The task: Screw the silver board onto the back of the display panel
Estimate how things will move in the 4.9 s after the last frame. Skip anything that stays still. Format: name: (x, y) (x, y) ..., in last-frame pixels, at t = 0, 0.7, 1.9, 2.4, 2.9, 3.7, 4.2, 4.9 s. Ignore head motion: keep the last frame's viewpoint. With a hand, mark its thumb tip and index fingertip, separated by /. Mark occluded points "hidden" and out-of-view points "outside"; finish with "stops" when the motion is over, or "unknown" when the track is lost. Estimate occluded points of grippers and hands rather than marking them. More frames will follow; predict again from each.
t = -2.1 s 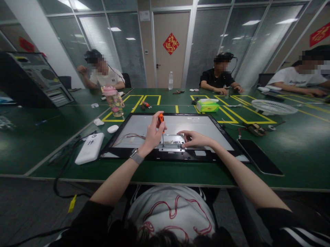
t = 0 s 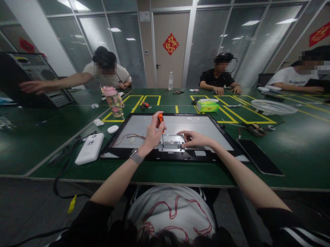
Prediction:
left hand: (163, 123)/(163, 113) (163, 123)/(163, 112) (163, 122)/(163, 112) (164, 123)/(163, 113) (168, 126)/(168, 114) (156, 118)/(157, 114) (153, 117)/(158, 113) (151, 117)/(157, 114)

